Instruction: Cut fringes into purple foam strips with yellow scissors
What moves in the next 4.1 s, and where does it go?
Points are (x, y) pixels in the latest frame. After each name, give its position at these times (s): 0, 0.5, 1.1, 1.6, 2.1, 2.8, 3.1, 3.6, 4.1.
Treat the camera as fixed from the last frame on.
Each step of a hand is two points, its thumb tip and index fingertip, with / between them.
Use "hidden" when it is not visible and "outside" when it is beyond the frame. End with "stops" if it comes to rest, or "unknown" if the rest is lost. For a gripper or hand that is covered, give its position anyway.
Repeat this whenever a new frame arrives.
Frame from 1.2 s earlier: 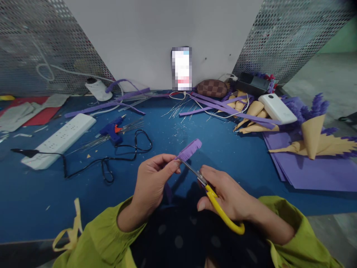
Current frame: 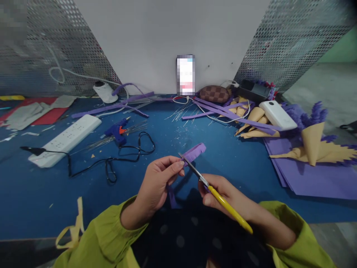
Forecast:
right hand: (202, 201)/(207, 199) (197, 209)/(207, 194) (197, 201)/(208, 195) (197, 201)/(208, 195) (203, 202)/(208, 199) (197, 202)/(207, 195) (197, 199)/(208, 195) (198, 202)/(206, 197) (199, 202)/(206, 197)

